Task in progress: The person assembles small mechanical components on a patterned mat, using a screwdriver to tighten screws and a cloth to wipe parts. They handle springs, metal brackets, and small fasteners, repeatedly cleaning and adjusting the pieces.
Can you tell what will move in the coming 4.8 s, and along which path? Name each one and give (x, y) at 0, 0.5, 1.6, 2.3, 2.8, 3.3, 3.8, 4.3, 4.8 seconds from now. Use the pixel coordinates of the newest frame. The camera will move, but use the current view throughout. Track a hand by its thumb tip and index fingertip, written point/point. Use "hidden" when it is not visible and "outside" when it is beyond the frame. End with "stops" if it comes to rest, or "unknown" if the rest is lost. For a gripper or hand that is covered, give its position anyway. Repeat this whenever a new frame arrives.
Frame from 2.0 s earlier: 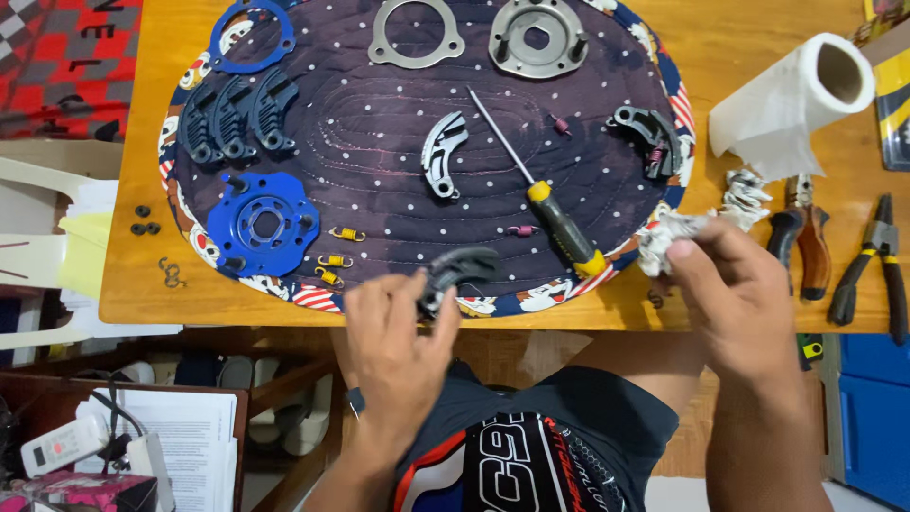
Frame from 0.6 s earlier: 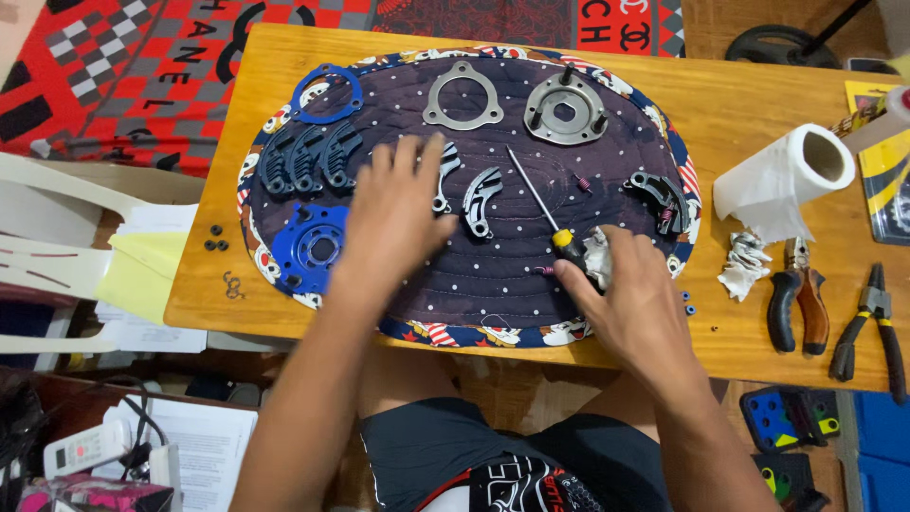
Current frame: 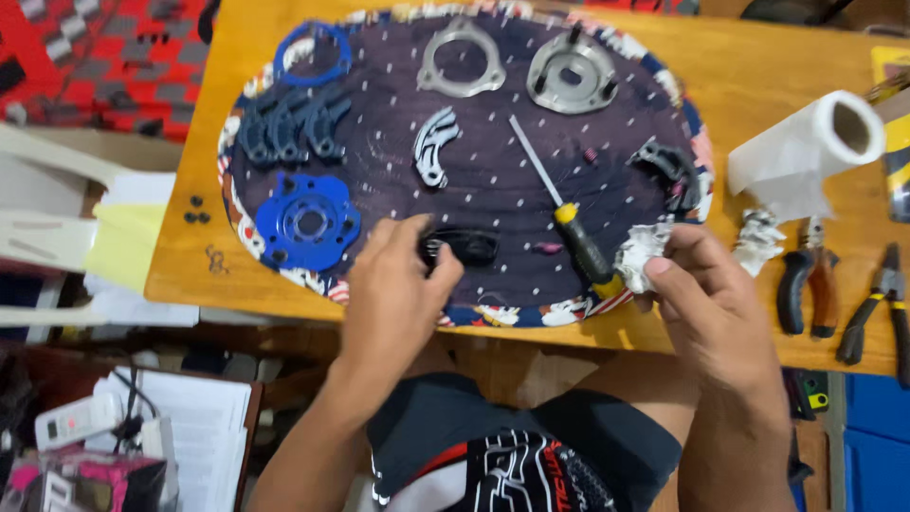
curved metal clutch shoe: (461, 247) (458, 280) (459, 293) (446, 303) (449, 308) (455, 305) (455, 286) (452, 299) (461, 284)
crumpled white paper towel wad: (643, 255) (526, 283) (469, 285) (457, 298) (459, 297) (561, 291) (510, 278) (465, 283) (524, 256)
left hand: (445, 252)/(426, 219) (455, 283)/(436, 246) (459, 298)/(442, 266) (458, 317)/(438, 298) (456, 322)/(434, 306) (453, 325)/(429, 305) (436, 294)/(427, 276) (440, 296)/(428, 302) (431, 282)/(421, 294)
right hand: (658, 265)/(655, 240) (540, 293)/(536, 276) (503, 313)/(485, 275) (478, 317)/(472, 290) (484, 318)/(468, 285) (569, 294)/(563, 289) (523, 294)/(520, 271) (480, 302)/(471, 276) (531, 263)/(525, 246)

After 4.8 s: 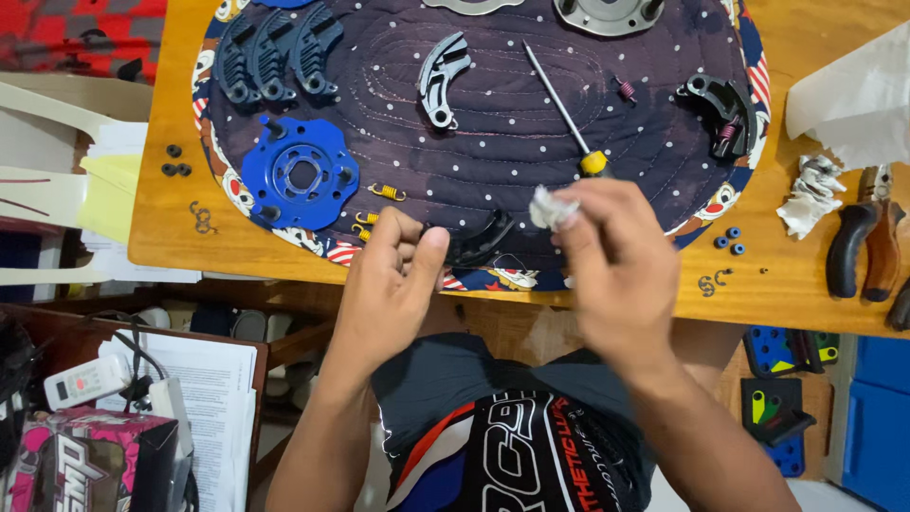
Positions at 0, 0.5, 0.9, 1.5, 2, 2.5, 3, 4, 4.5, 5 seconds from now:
curved metal clutch shoe: (475, 242) (469, 241) (480, 236) (489, 63) (488, 88) stops
small pink spring: (572, 206) (572, 206) (572, 206) (572, 206) (567, 227) (562, 251) (592, 276) (607, 293) (624, 296) (596, 294)
crumpled white paper towel wad: (550, 209) (478, 263) (539, 237) (663, 214) (692, 236) (696, 267) (602, 305) (674, 282) (621, 297) (604, 304)
left hand: (440, 237)/(428, 250) (446, 238)/(431, 249) (446, 238)/(433, 246) (496, 119)/(497, 112) (591, 217)/(584, 194) (546, 258)/(549, 247) (574, 286)/(567, 283) (605, 304)/(600, 274) (607, 305)/(619, 268) (576, 304)/(576, 286)
right hand: (559, 218)/(553, 197) (508, 273)/(493, 246) (575, 242)/(557, 213) (678, 221)/(676, 208) (730, 236)/(697, 226) (699, 283)/(702, 254) (614, 289)/(624, 271) (679, 288)/(685, 245) (626, 298)/(621, 272) (603, 324)/(593, 299)

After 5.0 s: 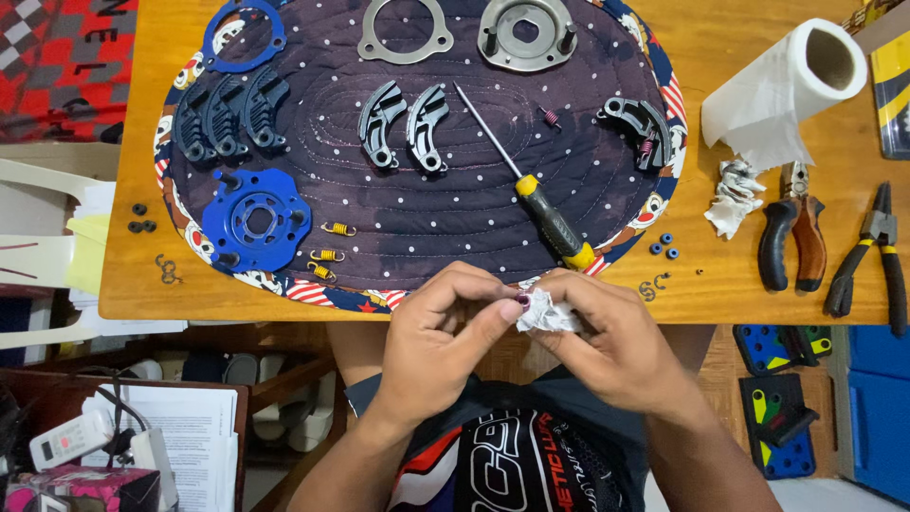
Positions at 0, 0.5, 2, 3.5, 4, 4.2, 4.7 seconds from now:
small pink spring: (522, 300) hidden hidden (391, 206) stops
small pink spring: (550, 117) (550, 117) (550, 117) (628, 306) (548, 237) (538, 230) (533, 229)
yellow and black screwdriver: (526, 185) (526, 185) (876, 222) (837, 205) stops
crumpled white paper towel wad: (546, 310) (576, 248) outside (681, 307) (668, 255) (616, 237) (512, 229)
left hand: (511, 312)/(510, 295) (464, 153)/(458, 149) (413, 195)/(376, 174) (635, 329)/(626, 301) (556, 255)/(547, 225) (541, 255)/(525, 221) (506, 250)/(501, 230)
right hand: (548, 329)/(535, 307) (574, 259)/(568, 244) (879, 263)/(902, 289) (672, 317)/(679, 280) (668, 263)/(668, 235) (627, 241)/(625, 228) (526, 245)/(514, 217)

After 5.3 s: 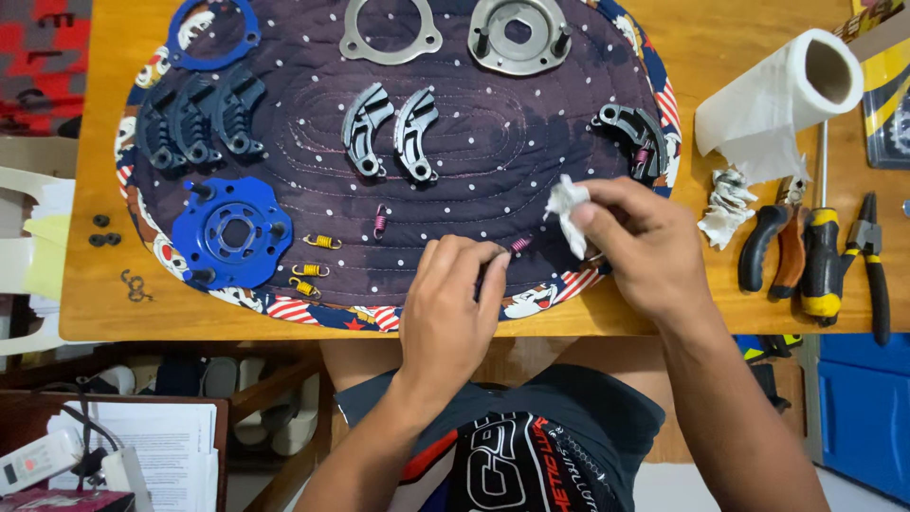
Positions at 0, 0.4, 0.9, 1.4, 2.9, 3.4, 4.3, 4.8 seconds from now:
small pink spring: (519, 245) (522, 264) (517, 297) (493, 270) (394, 219) (403, 219) stops
crumpled white paper towel wad: (569, 209) (544, 257) (539, 294) (548, 269) (723, 214) (741, 189) (795, 169) (795, 169)
left hand: (503, 261)/(496, 250) (507, 276)/(502, 266) (515, 318)/(511, 302) (488, 279)/(488, 256) (406, 228)/(376, 210) (475, 257)/(465, 234) (588, 280)/(580, 255) (632, 136)/(704, 80)
right hand: (576, 213)/(566, 199) (553, 264)/(546, 251) (552, 294)/(543, 275) (546, 288)/(540, 267) (706, 238)/(741, 199) (737, 218)/(762, 187) outside (799, 200)/(812, 199)

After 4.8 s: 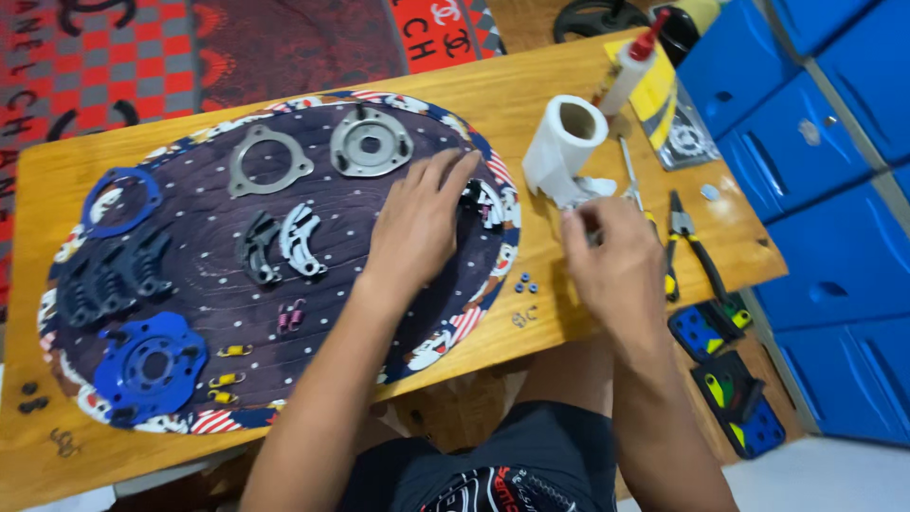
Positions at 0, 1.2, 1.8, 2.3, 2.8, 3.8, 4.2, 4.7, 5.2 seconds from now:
clutch shoe with pink spring attached: (485, 202) (420, 313) (423, 314) (424, 314) (428, 311) (424, 305) (419, 317) (422, 322) (420, 314)
yellow and black screwdriver: hidden (541, 364) (543, 376) (516, 368) (496, 348) (504, 357) (516, 370) (510, 390) (507, 369)
left hand: (444, 205)/(469, 158) (435, 352)/(383, 303) (423, 300)/(431, 276) (424, 289)/(425, 280) (427, 285)/(423, 284) (409, 295)/(418, 259) (417, 361)/(405, 279) (424, 358)/(413, 283) (444, 351)/(410, 263)
right hand: (566, 216)/(578, 213) (560, 401)/(563, 351) (562, 408)/(559, 352) (539, 409)/(532, 352) (543, 407)/(523, 342) (530, 407)/(522, 346) (534, 408)/(527, 350) (516, 419)/(513, 362) (521, 409)/(515, 349)

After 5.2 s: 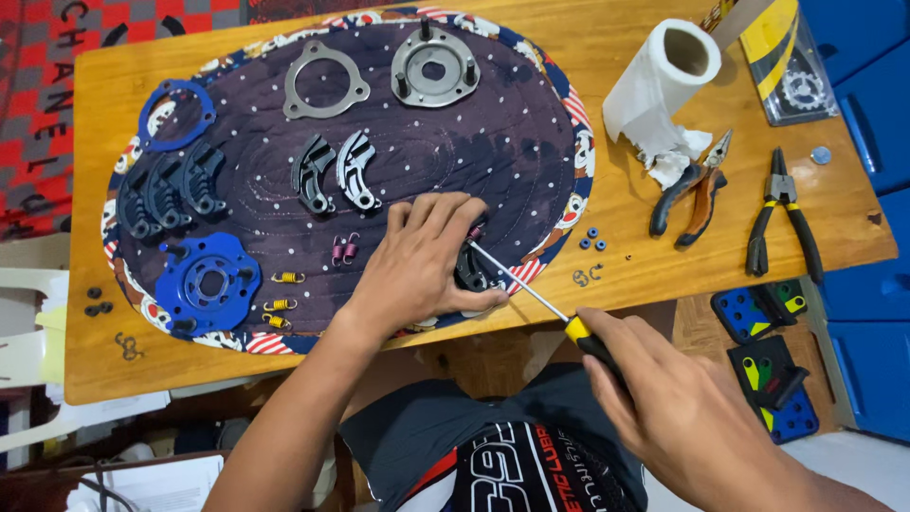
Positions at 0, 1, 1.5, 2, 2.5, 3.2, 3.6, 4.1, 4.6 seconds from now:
clutch shoe with pink spring attached: (469, 260) (466, 258) (464, 257) (464, 257) (455, 250) (459, 256) (458, 254) (454, 252) (452, 245)
yellow and black screwdriver: (577, 329) (580, 315) (575, 312) (582, 299) (633, 321) (622, 333) (591, 315) (584, 307) (573, 307)
left hand: (504, 301)/(479, 204) (494, 300)/(472, 212) (494, 299)/(470, 211) (493, 298)/(470, 212) (470, 312)/(462, 196) (477, 237)/(474, 226) (475, 232)/(477, 224) (477, 225)/(477, 220) (471, 314)/(465, 187)
right hand: (587, 371)/(585, 309) (593, 350)/(590, 309) (594, 342)/(591, 301) (602, 337)/(591, 273) (648, 355)/(644, 305) (630, 364)/(625, 310) (607, 356)/(597, 295) (593, 341)/(586, 284) (592, 348)/(577, 284)

